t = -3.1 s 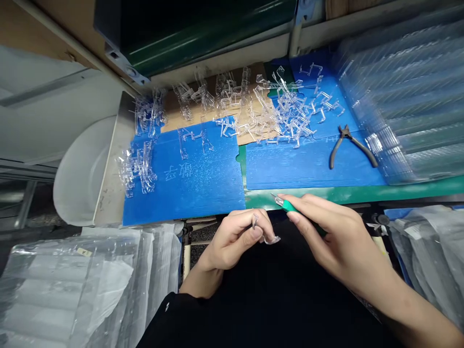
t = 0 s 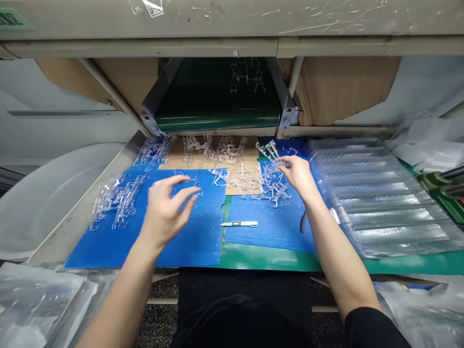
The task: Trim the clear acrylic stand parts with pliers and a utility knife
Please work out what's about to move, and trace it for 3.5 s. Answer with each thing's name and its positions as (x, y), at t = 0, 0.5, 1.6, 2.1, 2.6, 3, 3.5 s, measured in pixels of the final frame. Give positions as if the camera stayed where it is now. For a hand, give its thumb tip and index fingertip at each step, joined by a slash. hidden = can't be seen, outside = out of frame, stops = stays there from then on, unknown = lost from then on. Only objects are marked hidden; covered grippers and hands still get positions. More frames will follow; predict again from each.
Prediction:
bunch of clear runner scraps: (265, 181) (265, 181) (266, 182) (270, 184) (271, 183) (275, 171) (284, 177)
clear acrylic molding with runner: (270, 154) (263, 149) (169, 199) stops
left hand: (195, 197)/(201, 189) (230, 199)/(219, 166) (248, 185)/(234, 176) (264, 173)/(257, 169) unknown
right hand: (279, 167)/(277, 163) (268, 174)/(267, 169) (294, 174)/(298, 174) (273, 171)/(275, 170) (270, 168)/(272, 169) (271, 155)/(274, 152) (284, 168)/(289, 167)

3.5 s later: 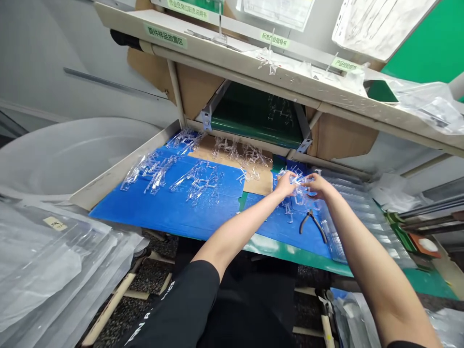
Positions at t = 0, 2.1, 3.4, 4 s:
bunch of clear runner scraps: (298, 187) (284, 191) hidden hidden
left hand: (299, 185)/(296, 177) (288, 216)/(291, 192) (123, 122)/(117, 112) (229, 176)/(233, 166)
right hand: (299, 179)/(302, 181) (291, 174)/(294, 167) unknown

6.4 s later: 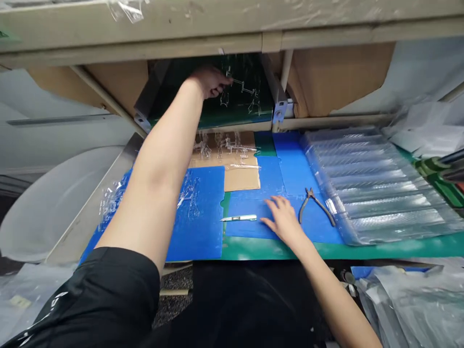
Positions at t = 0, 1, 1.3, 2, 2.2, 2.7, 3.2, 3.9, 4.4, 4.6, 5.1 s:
gray cutting pliers: (313, 204) (307, 205) (314, 223) (234, 254) (235, 253) (234, 253) (251, 239) (282, 260) (271, 245) (263, 245) (266, 242)
clear zigzag acrylic runner: hidden (232, 227) (229, 219) (243, 227) (246, 229) (246, 230) (261, 222) (265, 214) (271, 218) (272, 223) (276, 225)
clear acrylic stand part: hidden (211, 235) (204, 226) (217, 231) (221, 232) (223, 233) (244, 228) (242, 218) stops
clear acrylic stand part: hidden (238, 210) (232, 208) (249, 216) (253, 219) (255, 223) (273, 222) (282, 216) (257, 219) (255, 222) (257, 223)
right hand: (266, 217)/(269, 200) (298, 215)/(317, 207) (302, 235)/(302, 228) (232, 265)/(236, 271) (233, 264)/(235, 268) (231, 267)/(236, 273) (244, 252)/(253, 259) (272, 271)/(277, 281) (264, 257)/(267, 263) (258, 258)/(261, 263) (260, 255)/(263, 260)

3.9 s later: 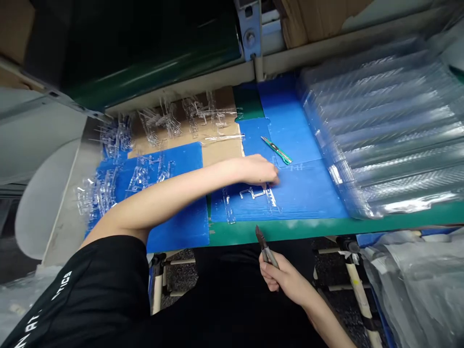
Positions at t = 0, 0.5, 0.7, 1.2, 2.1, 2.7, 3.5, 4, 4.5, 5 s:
green utility knife: (276, 150) (276, 150) (276, 150) (276, 150) (276, 150) (276, 150) (276, 150) (276, 150) (269, 146) (235, 224)
gray cutting pliers: (266, 250) (251, 236) (243, 236) (246, 232) (255, 233) (294, 193) (294, 170) (271, 191) stops
clear zigzag acrylic runner: (254, 192) (255, 199) (257, 206) (262, 207) (267, 210) (306, 168) (271, 177) hidden hidden hidden
clear acrylic stand part: (270, 194) (231, 207) (230, 210) (234, 210) (241, 210) (284, 180) (196, 221) (165, 253) (181, 241) (178, 247)
left hand: (263, 182)/(266, 185) (236, 208)/(227, 215) (236, 215)/(229, 222) (239, 215)/(232, 221) (249, 217)/(239, 224) (298, 174)/(280, 183) (203, 222)/(200, 210) (155, 255)/(179, 251) (176, 253)/(188, 248) (182, 254)/(192, 251)
right hand: (257, 261)/(265, 268) (246, 246)/(251, 252) (240, 248)/(245, 252) (242, 245)/(246, 249) (251, 251)/(252, 253) (282, 208)/(291, 212) (298, 173)/(309, 163) (178, 162)/(199, 165) (253, 153)/(258, 143) (219, 231)/(223, 233)

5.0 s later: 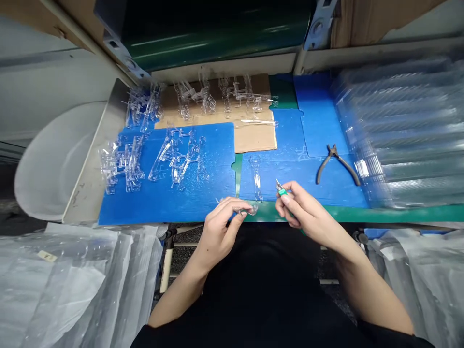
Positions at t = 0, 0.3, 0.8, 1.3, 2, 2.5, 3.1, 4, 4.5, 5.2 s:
green utility knife: (284, 196) (283, 218) (274, 228) (279, 214) (270, 238) (274, 240) (278, 239) (300, 219) (318, 212) (282, 224)
clear acrylic stand part: (239, 207) (236, 211) (237, 215) (251, 228) (257, 236) (259, 236) (263, 236) (255, 233) (263, 205) (243, 215)
left hand: (244, 213)/(252, 212) (242, 218)/(251, 217) (244, 220)/(253, 221) (252, 228)/(261, 239) (258, 235)/(261, 248) (261, 236)/(262, 250) (263, 237)/(265, 250) (252, 231)/(263, 234) (213, 216)/(176, 186) (251, 223)/(256, 221)
right hand: (283, 195)/(280, 200) (280, 222)/(278, 225) (274, 233)/(270, 233) (279, 224)/(266, 205) (279, 247)/(261, 217) (283, 248)/(265, 219) (286, 249)/(267, 221) (276, 222)/(279, 219) (293, 208)/(295, 209) (284, 230)/(277, 222)

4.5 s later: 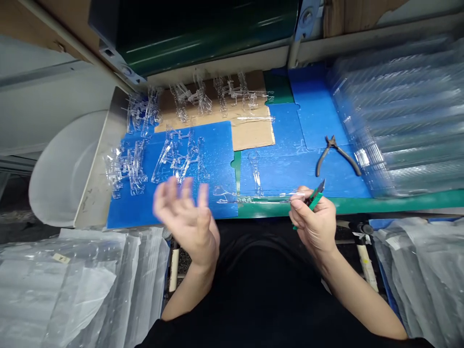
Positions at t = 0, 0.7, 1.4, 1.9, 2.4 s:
green utility knife: (314, 201) (280, 215) (279, 225) (282, 224) (292, 202)
clear acrylic stand part: (261, 198) (241, 210) (227, 215) (227, 215) (237, 219)
left hand: (209, 210)/(172, 183) (250, 217)/(254, 215) (252, 222)/(254, 215) (255, 222)/(257, 216) (263, 230)/(263, 225)
right hand: (289, 200)/(292, 200) (281, 221)/(275, 214) (282, 232)/(274, 217) (286, 230)/(277, 217) (293, 206)/(287, 197)

